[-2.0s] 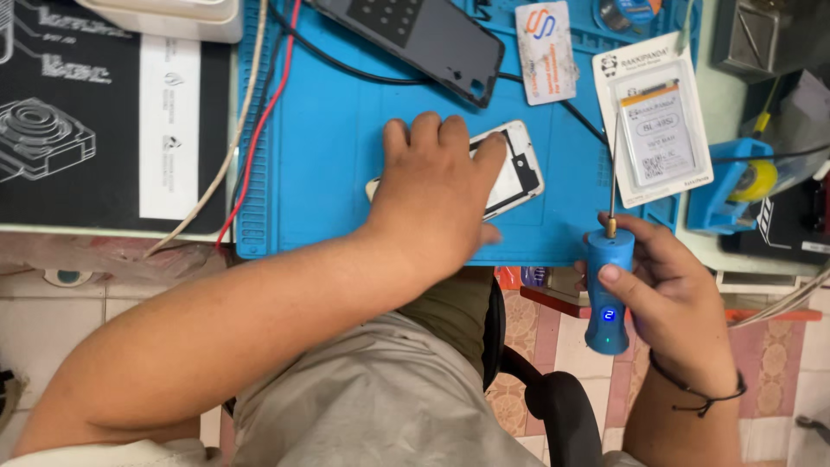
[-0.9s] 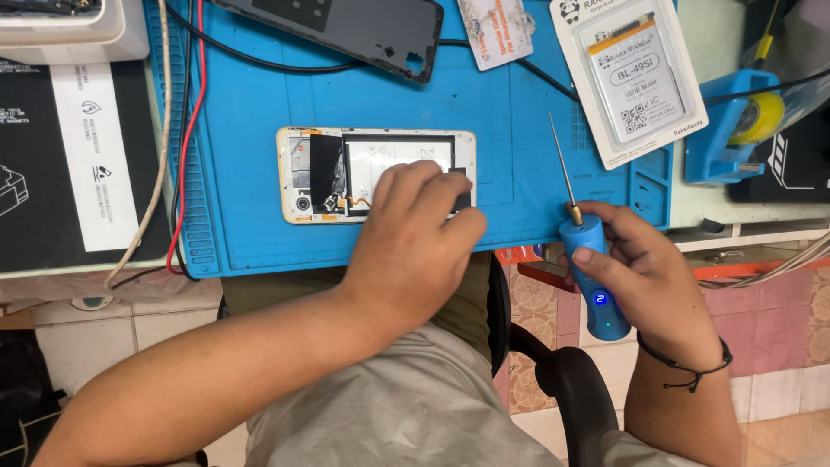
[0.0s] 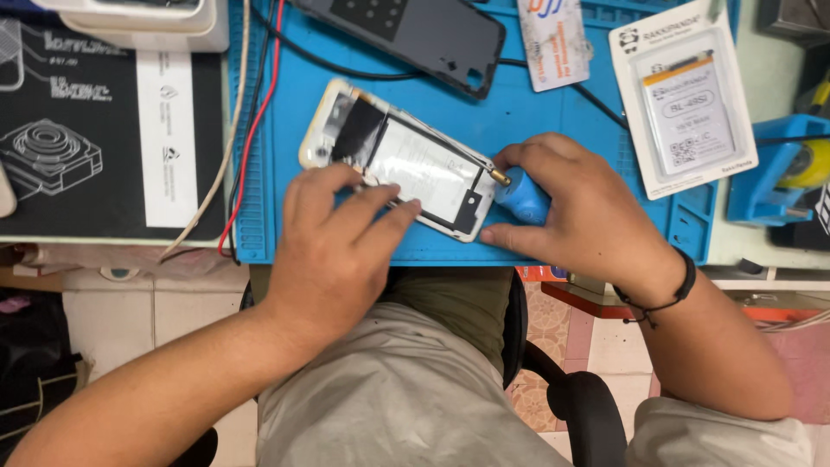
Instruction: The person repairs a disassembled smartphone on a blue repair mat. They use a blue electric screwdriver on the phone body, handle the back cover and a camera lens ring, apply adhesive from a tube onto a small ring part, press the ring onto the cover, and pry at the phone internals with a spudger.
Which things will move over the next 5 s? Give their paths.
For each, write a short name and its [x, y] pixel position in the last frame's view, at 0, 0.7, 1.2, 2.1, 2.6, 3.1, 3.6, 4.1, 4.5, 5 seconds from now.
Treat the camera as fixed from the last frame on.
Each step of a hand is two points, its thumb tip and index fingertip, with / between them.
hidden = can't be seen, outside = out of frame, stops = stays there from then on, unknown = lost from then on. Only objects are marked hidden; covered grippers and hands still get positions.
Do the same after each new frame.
opened white smartphone: [399, 160] [370, 148] stops
blue electric screwdriver: [525, 198] [522, 199] [516, 212] [517, 211] [513, 210] [510, 205] [499, 197] [495, 186] stops
left hand: [385, 227]/[411, 197] [467, 257]/[442, 148] [471, 254]/[446, 155] [469, 251]/[440, 157] [468, 251]/[439, 156] [466, 248]/[434, 148] [465, 247]/[427, 154] [467, 243]/[427, 147] stops
right hand: [481, 243]/[489, 161] [504, 224]/[493, 139] [501, 235]/[492, 156] [499, 236]/[490, 155] [497, 237]/[489, 159] [493, 233]/[484, 152] [495, 234]/[478, 141] [495, 218]/[470, 123] [482, 214]/[463, 119] [491, 217]/[464, 125]

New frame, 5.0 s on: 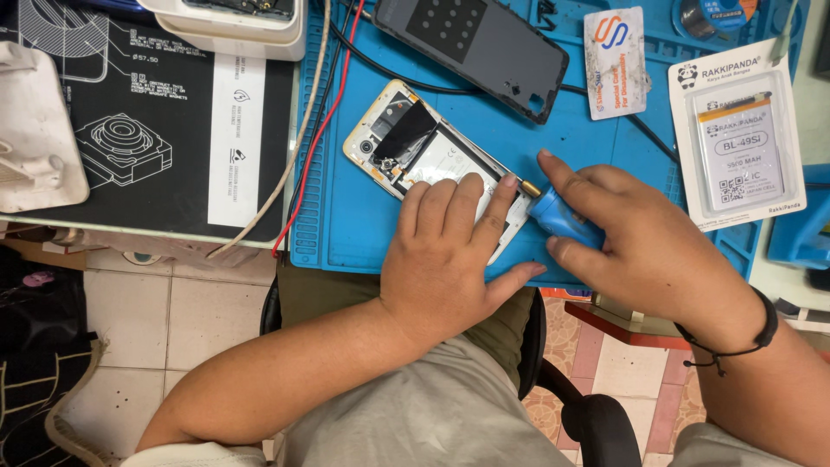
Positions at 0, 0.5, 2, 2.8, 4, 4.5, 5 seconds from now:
opened white smartphone: [438, 173] [438, 171] [471, 152] [461, 171] [452, 174] stops
blue electric screwdriver: [564, 218] [555, 210] [571, 379] [553, 186] [539, 205] [531, 197] [530, 196]
left hand: [536, 270]/[509, 181] [536, 270]/[503, 176] [320, 349]/[292, 366] [462, 213]/[449, 119] [474, 217]/[457, 135] [479, 214]/[452, 128] [480, 214]/[450, 129]
right hand: [560, 251]/[542, 161] [551, 243]/[537, 152] [580, 412]/[552, 367] [540, 220]/[536, 139] [531, 236]/[522, 149] [522, 231]/[519, 133] [520, 229]/[514, 131]

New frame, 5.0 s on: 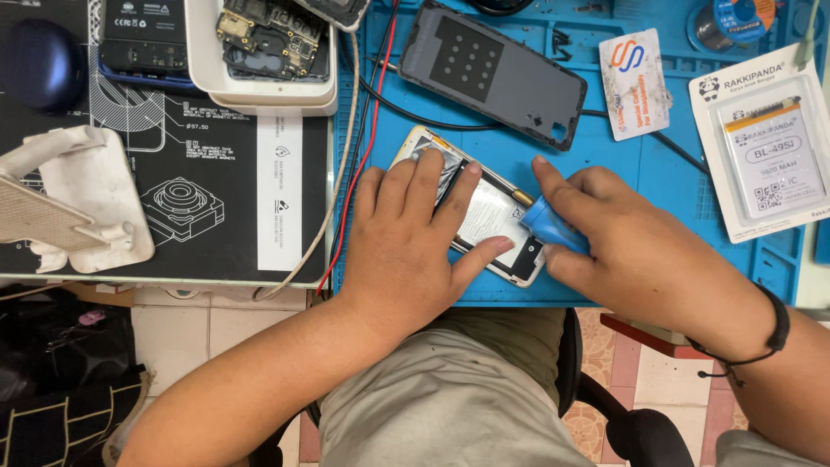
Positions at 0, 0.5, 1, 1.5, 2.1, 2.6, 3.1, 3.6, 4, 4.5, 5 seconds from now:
blue electric screwdriver: [554, 226] [556, 224] [546, 222] [549, 226] [545, 226] [542, 224] [544, 224] [602, 280] [571, 447] [648, 417] [674, 350]
left hand: [506, 248]/[471, 171] [508, 243]/[466, 164] [508, 243]/[464, 164] [509, 245]/[464, 164] [507, 245]/[463, 164] [508, 246]/[463, 162] [504, 244]/[468, 169] [458, 266]/[439, 197] [441, 445]/[446, 429] [278, 344]/[257, 348] [456, 445]/[463, 384]
right hand: [547, 258]/[533, 163] [546, 256]/[529, 158] [536, 252]/[526, 156] [539, 258]/[529, 160] [541, 257]/[524, 158] [538, 251]/[519, 157] [536, 255]/[522, 157] [586, 319]/[563, 243] outside/[529, 438] [630, 440]/[599, 388] [650, 374]/[650, 303]

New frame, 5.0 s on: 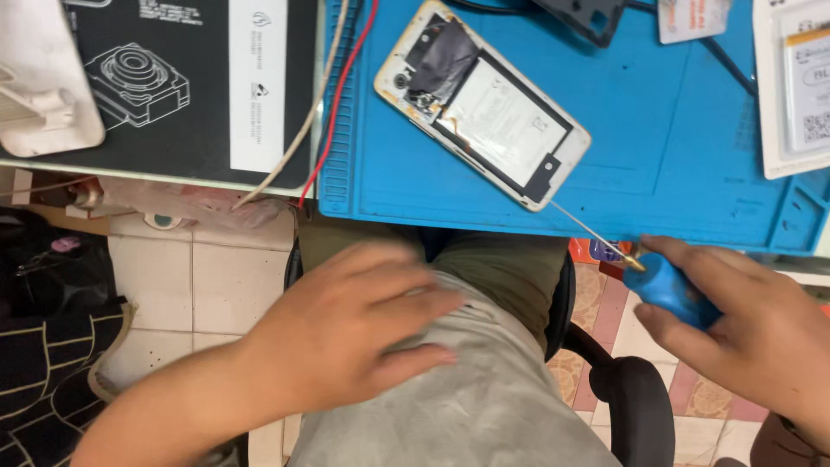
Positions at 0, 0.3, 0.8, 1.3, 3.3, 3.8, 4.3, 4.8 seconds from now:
opened white smartphone: [482, 106] [486, 106] [485, 107] [486, 108] [486, 108] [467, 121] [459, 125] [471, 110]
blue electric screwdriver: [669, 288] [655, 299] [650, 294] [634, 355] hidden hidden hidden hidden
left hand: [437, 363]/[450, 301] [532, 260]/[576, 171] [535, 246]/[579, 158] [466, 331]/[487, 301] [371, 298]/[349, 276] [362, 294]/[339, 273] [364, 296]/[339, 274] [368, 296]/[344, 274]
right hand: [641, 312]/[652, 240] [616, 316]/[622, 247] [608, 315]/[617, 250] [599, 387]/[578, 316] [617, 133]/[667, 36] [420, 168]/[443, 72] [439, 79]/[420, 65] [471, 158]/[469, 101]

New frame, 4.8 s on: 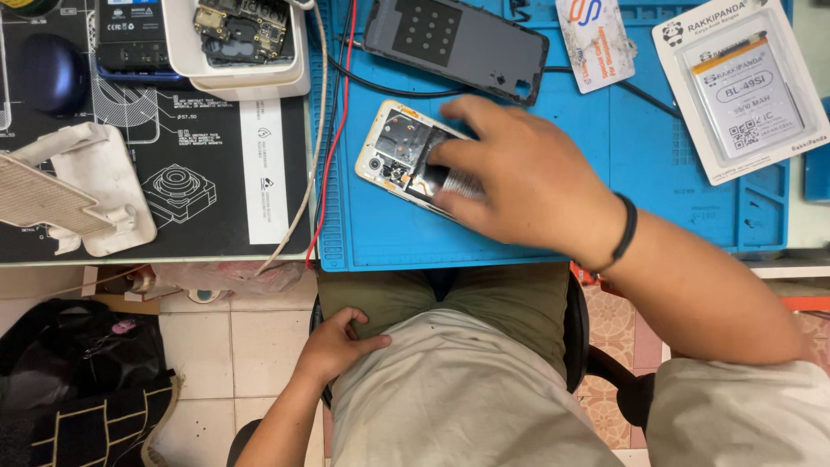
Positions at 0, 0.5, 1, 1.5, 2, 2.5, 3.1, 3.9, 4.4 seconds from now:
opened white smartphone: [438, 169] [458, 174] [468, 177] stops
packaged replacement battery: [741, 86] [741, 86] [721, 78] [802, 49] outside [795, 4] outside stops
left hand: [388, 343]/[364, 325] [373, 341]/[353, 324] [435, 325]/[424, 324] [441, 334]/[424, 316] [437, 321]/[427, 311] [463, 297]/[457, 311] [467, 289]/[458, 288] [467, 287]/[465, 254] [475, 298]/[470, 267]
right hand: [444, 207]/[433, 163] [480, 221]/[451, 161] [687, 151]/[788, 14] [774, 79]/[786, 44] [828, 27]/[824, 8] outside outside outside outside

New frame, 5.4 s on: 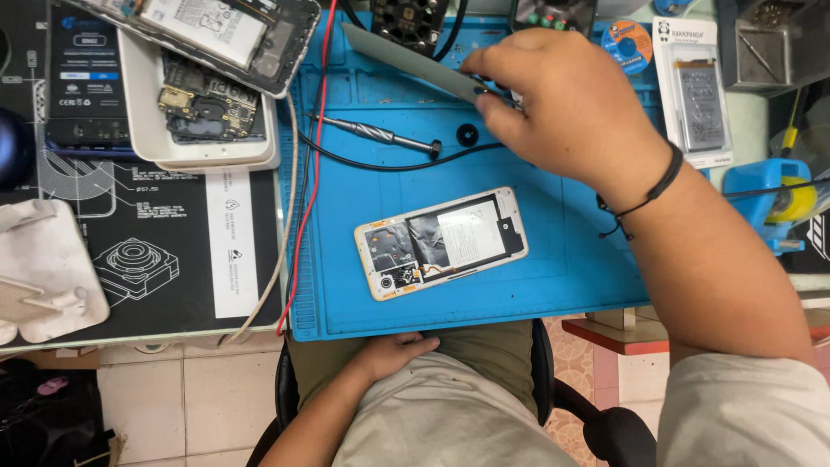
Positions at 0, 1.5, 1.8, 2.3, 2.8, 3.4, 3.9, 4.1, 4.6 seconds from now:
phone back cover, gold with dark grey inside: [425, 67] [399, 76] stops
slim silver precision screwdriver: [379, 135] [400, 147] [495, 175] [591, 203] [559, 223] [513, 224] [425, 209] [413, 213] hidden
left hand: [443, 340]/[430, 350] [440, 337]/[430, 344] [439, 344]/[431, 349] [382, 372]/[339, 294] [414, 324]/[355, 239] [404, 304]/[343, 207] [404, 305]/[351, 213] [403, 303]/[354, 215] [403, 303]/[359, 219]
right hand: [485, 103]/[464, 77] [410, 159]/[405, 139] [513, 196]/[499, 169] [585, 230]/[576, 230] [563, 252]/[557, 234] [584, 241]/[576, 215] [465, 203]/[464, 195] [457, 225]/[483, 213] [449, 233]/[418, 199]

